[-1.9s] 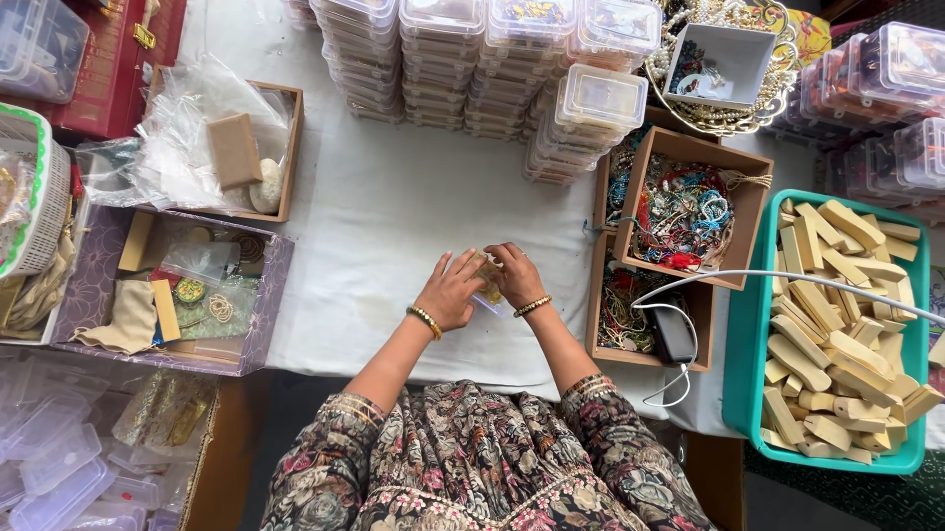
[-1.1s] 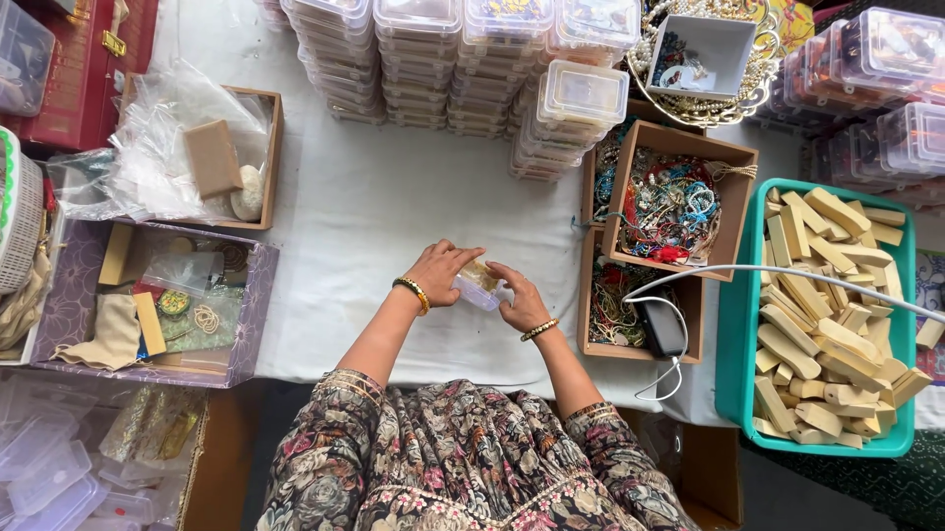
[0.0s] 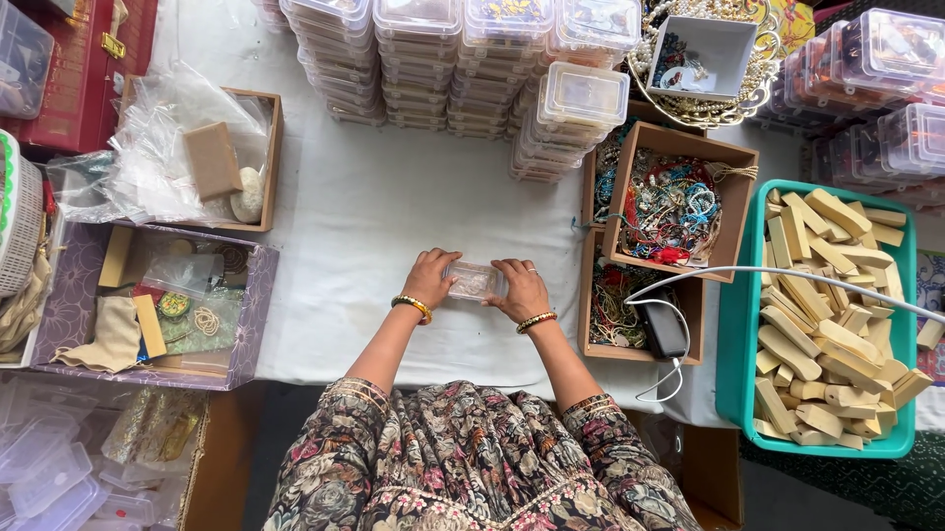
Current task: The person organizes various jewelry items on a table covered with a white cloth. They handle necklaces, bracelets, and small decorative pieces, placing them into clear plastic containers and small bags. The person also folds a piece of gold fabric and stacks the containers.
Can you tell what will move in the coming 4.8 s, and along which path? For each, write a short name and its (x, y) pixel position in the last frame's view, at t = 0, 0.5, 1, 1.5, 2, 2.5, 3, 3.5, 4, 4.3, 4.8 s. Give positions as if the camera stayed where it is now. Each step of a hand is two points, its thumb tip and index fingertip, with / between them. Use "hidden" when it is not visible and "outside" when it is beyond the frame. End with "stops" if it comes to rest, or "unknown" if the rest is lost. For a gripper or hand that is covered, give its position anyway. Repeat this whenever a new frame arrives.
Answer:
small clear plastic container with gold contents: (472, 282) (471, 282) (470, 290) (580, 80) stops
teal and red cord necklace bunch: hidden hidden hidden hidden hidden hidden hidden hidden hidden (645, 230) (642, 200)
left hand: (456, 279)/(460, 255) (455, 280)/(457, 255) (426, 283)/(406, 256) (408, 299)/(399, 276) (408, 302)/(402, 279) (406, 302)/(404, 280) (364, 308)/(362, 290) (87, 320)/(77, 310) (321, 282)/(324, 270) (410, 316)/(419, 307) (448, 318)/(454, 309)
right hand: (483, 305)/(494, 261) (484, 306)/(494, 264) (479, 296)/(493, 273) (586, 119)/(594, 117) (557, 114)/(562, 71) (555, 120)/(573, 92) (455, 298)/(457, 261) (461, 286)/(462, 259) (630, 228)/(641, 214) (632, 241)/(651, 217) (658, 200)/(655, 193)

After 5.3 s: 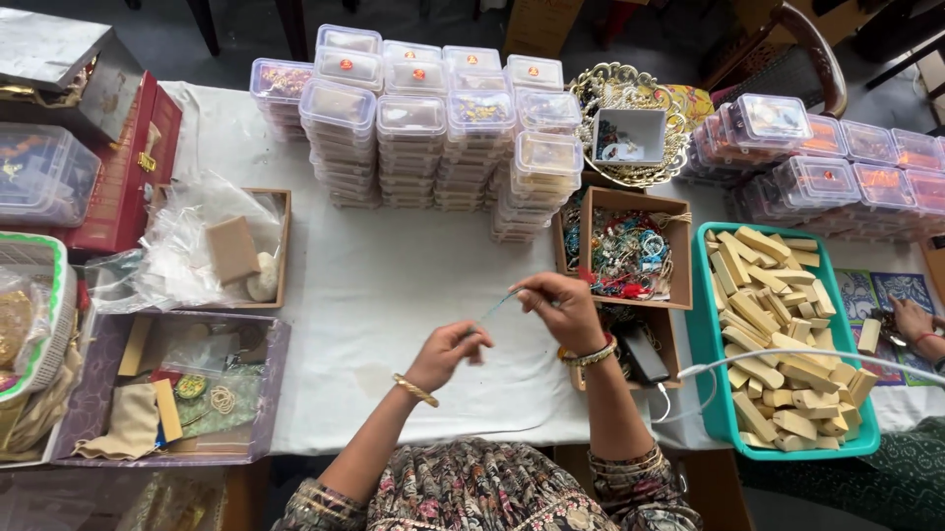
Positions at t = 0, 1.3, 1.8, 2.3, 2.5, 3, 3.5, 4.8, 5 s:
teal and red cord necklace bunch: (505, 299) (458, 307) (455, 307) (421, 329) (424, 326) (415, 318) (385, 308) (364, 331) (432, 337)
dark cord necklace with pendant: hidden hidden (485, 325) (477, 321) (481, 319) (478, 321) (461, 315) stops
left hand: (481, 339)/(484, 335) (374, 299)/(381, 276) (422, 312)/(429, 323) (400, 342)/(402, 330) (428, 337)/(428, 326) (402, 315)/(407, 320) (361, 295)/(360, 299) (357, 340)/(357, 330) (430, 340)/(425, 323)
right hand: (520, 296)/(517, 291) (479, 314)/(475, 306) (501, 301)/(497, 298) (457, 349)/(453, 339) (455, 337)/(451, 319) (454, 347)/(458, 314) (433, 340)/(433, 334) (441, 348)/(444, 317) (422, 352)/(427, 317)

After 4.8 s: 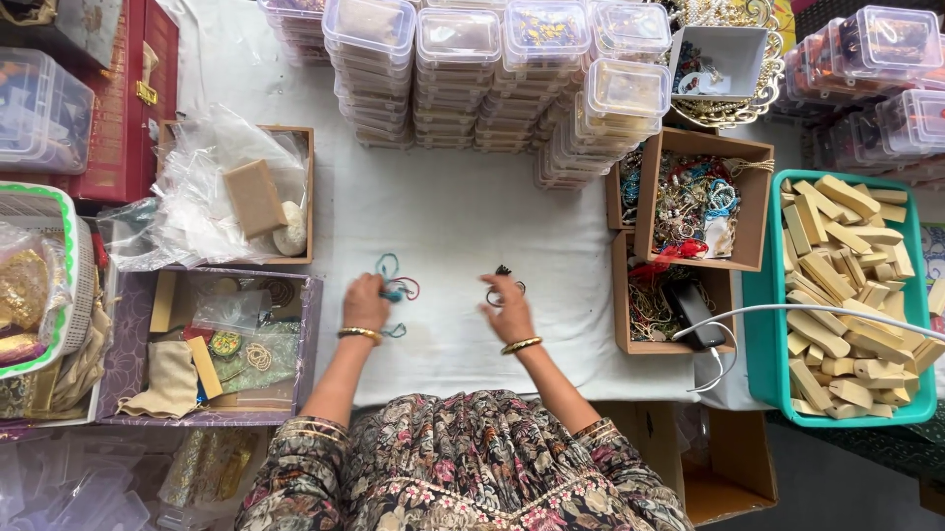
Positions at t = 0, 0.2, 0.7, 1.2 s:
teal and red cord necklace bunch: (393, 289) (468, 301) (671, 220) hidden
left hand: (386, 298)/(385, 288) (466, 304)/(462, 287) (459, 298)/(461, 288) (468, 309)/(469, 298)
right hand: (475, 309)/(479, 277) (457, 315)/(462, 279) (663, 228)/(679, 203) (495, 280)/(506, 272)

